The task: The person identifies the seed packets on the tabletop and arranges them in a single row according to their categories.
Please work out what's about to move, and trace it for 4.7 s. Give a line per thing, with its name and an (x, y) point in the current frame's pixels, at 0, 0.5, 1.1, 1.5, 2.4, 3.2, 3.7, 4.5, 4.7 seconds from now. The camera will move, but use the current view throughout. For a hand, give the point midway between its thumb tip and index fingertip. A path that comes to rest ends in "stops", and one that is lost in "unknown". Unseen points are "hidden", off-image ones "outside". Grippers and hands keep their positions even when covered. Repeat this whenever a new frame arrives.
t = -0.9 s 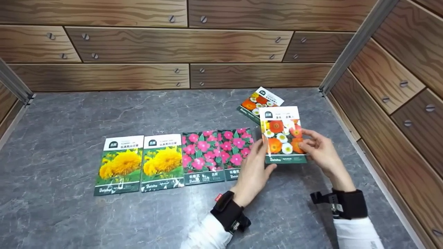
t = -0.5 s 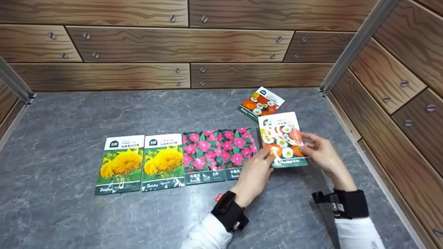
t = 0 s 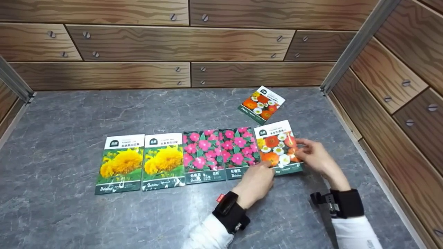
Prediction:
orange and white poppy seed packet: (262, 104) (262, 104) (262, 104) (262, 104) (262, 104) (228, 103) (213, 105) (219, 105) (225, 113)
left hand: (276, 182) (276, 183) (277, 183) (277, 183) (263, 147) (217, 122) (216, 129) (207, 116) (214, 124)
right hand: (298, 149) (293, 154) (291, 156) (291, 157) (284, 131) (241, 114) (230, 109) (240, 109) (247, 116)

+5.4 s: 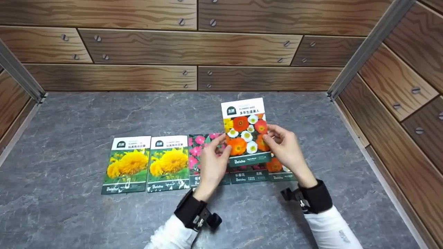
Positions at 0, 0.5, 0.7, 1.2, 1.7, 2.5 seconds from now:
orange and white poppy seed packet: (246, 132) (252, 134) (256, 136) (288, 142) (312, 147) (316, 151)
left hand: (235, 143) (241, 147) (247, 150) (286, 170) (307, 173) (312, 186)
right hand: (268, 134) (273, 135) (278, 137) (308, 144) (330, 149) (335, 152)

